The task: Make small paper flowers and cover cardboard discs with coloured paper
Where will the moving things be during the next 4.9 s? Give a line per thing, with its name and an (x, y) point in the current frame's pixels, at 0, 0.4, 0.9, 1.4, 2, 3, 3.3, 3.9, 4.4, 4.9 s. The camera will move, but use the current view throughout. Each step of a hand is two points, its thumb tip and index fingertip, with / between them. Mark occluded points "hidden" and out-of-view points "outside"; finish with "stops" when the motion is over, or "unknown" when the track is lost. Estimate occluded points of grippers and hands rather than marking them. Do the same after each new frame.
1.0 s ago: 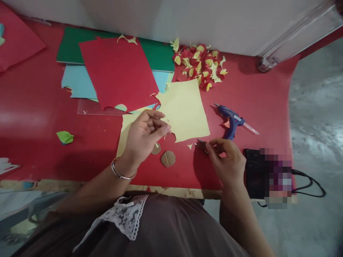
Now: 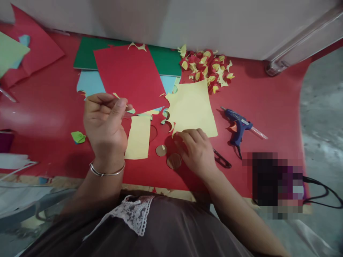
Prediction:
small yellow paper rectangle: (139, 137) (139, 137) (162, 138) (168, 153) stops
large yellow sheet with scalloped edge: (192, 110) (192, 110) (192, 110) (193, 111) (191, 111) (156, 75) (161, 94) (165, 94) stops
thin blue paintbrush: hidden hidden hidden hidden hidden (185, 118) (185, 118) (197, 128) (197, 137) (196, 138)
thin yellow paper strip: (116, 96) (115, 96) (114, 96) (145, 109) (143, 109) (141, 107) (146, 113) (163, 124) (178, 134) (177, 140)
left hand: (129, 99)/(111, 99) (112, 95)/(93, 96) (128, 101)/(110, 100) (152, 114)/(140, 111) (150, 113)/(139, 111) (148, 110)/(136, 109) (152, 113)/(142, 110) (172, 126)/(166, 121) (182, 137)/(177, 132) (181, 127)/(175, 139)
right hand: (177, 141)/(174, 139) (151, 149)/(148, 150) (184, 146)/(175, 143) (206, 134)/(214, 127) (210, 126)/(212, 125) (195, 95)/(195, 95) (192, 116)/(193, 117) (208, 137)/(208, 136) (207, 143)/(205, 145) (204, 144)/(202, 145)

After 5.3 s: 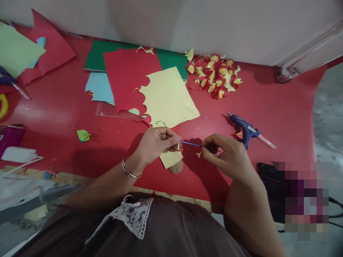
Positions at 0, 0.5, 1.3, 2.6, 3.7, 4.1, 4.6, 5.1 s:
thin blue paintbrush: (199, 146) (203, 144) (205, 140) (205, 147) (203, 153) (198, 188) (197, 238) (207, 230)
left hand: (185, 138)/(176, 143) (184, 143)/(178, 142) (186, 142)/(179, 139) (189, 148)/(181, 142) (184, 147)/(179, 139) (184, 151)/(177, 139) (186, 152)/(181, 135) (184, 150)/(176, 134)
right hand: (205, 149)/(204, 151) (206, 145)/(208, 144) (194, 145)/(196, 151) (193, 141)/(193, 149) (190, 145)/(190, 150) (189, 147)/(190, 151) (189, 150)/(192, 153) (194, 146)/(196, 149)

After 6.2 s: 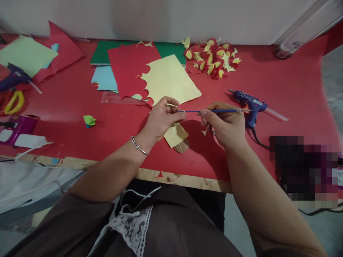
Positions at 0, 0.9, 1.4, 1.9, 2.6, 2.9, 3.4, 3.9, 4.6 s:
thin blue paintbrush: (215, 111) (198, 116) (199, 110) (198, 110) (196, 112) (197, 110) (194, 114) (198, 112) (197, 113)
thin yellow paper strip: (184, 112) (186, 114) (190, 119) (189, 121) (191, 120) (189, 116) (188, 116) (192, 127) (192, 127)
left hand: (186, 116)/(177, 106) (186, 115)/(179, 110) (193, 121)/(183, 113) (192, 122)/(184, 113) (191, 121)/(184, 113) (189, 119)/(182, 110) (187, 120)/(180, 103) (188, 126)/(194, 114) (165, 118)/(175, 111)
right hand: (199, 110)/(201, 118) (196, 115)/(206, 129) (191, 119)/(193, 123) (191, 120)/(193, 124) (194, 120)/(196, 123) (194, 117)/(196, 121) (196, 112)/(198, 116) (203, 110)/(203, 112) (203, 111)/(204, 113)

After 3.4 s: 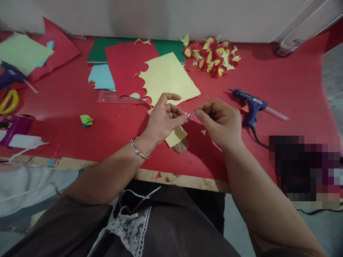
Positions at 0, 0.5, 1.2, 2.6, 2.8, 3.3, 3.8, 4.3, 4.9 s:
small yellow paper rectangle: (175, 136) (175, 136) (172, 130) (135, 121) stops
thin blue paintbrush: (193, 113) (197, 111) (196, 113) (193, 115) (191, 118) hidden hidden hidden (203, 104)
thin yellow paper strip: (186, 115) (191, 127) stops
red and yellow paper petal: hidden (138, 137) hidden (183, 119) (188, 116) stops
left hand: (186, 119)/(179, 102) (187, 125)/(193, 113) (163, 117)/(174, 110) (186, 118)/(181, 111) (193, 119)/(189, 113) (184, 117)/(186, 115) (184, 115)/(184, 113) (187, 116)/(185, 113) (182, 117)/(185, 116)
right hand: (196, 111)/(197, 115) (202, 109)/(203, 111) (202, 109)/(203, 112) (197, 110)/(200, 116) (189, 115)/(193, 120) (185, 119)/(189, 119) stops

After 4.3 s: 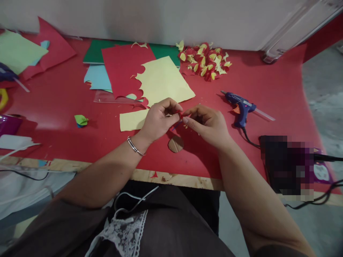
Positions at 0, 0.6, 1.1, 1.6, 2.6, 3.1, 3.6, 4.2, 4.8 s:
red and yellow paper petal: (181, 115) (182, 117) (185, 119) (185, 120) (184, 119) (179, 120) (177, 125) (175, 128) (182, 119)
left hand: (182, 116)/(180, 114) (177, 118)/(181, 117) (184, 122)/(184, 117) (188, 121)/(183, 116) (182, 119)/(181, 117) (178, 119)/(177, 112) (176, 121)/(179, 112) (178, 120)/(179, 113) (182, 121)/(176, 114)
right hand: (181, 119)/(183, 118) (183, 120)/(184, 120) (185, 119)/(186, 121) (185, 119)/(185, 122) (187, 119)/(186, 121) (185, 121)/(183, 123) (182, 125)/(181, 126) (180, 128)/(176, 126) (183, 120)/(185, 120)

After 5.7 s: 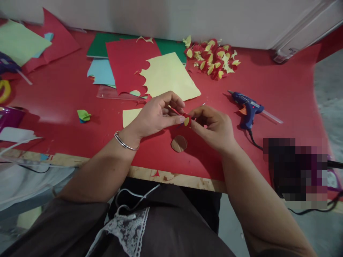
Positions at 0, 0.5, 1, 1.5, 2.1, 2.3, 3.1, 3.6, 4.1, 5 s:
left hand: (187, 121)/(182, 110) (187, 119)/(182, 110) (185, 123)/(182, 110) (184, 122)/(182, 109) (185, 125)/(184, 106) (186, 124)/(183, 104) (178, 119)/(184, 120) (185, 122)/(185, 120) (184, 121)/(183, 120) (182, 117)/(181, 118)

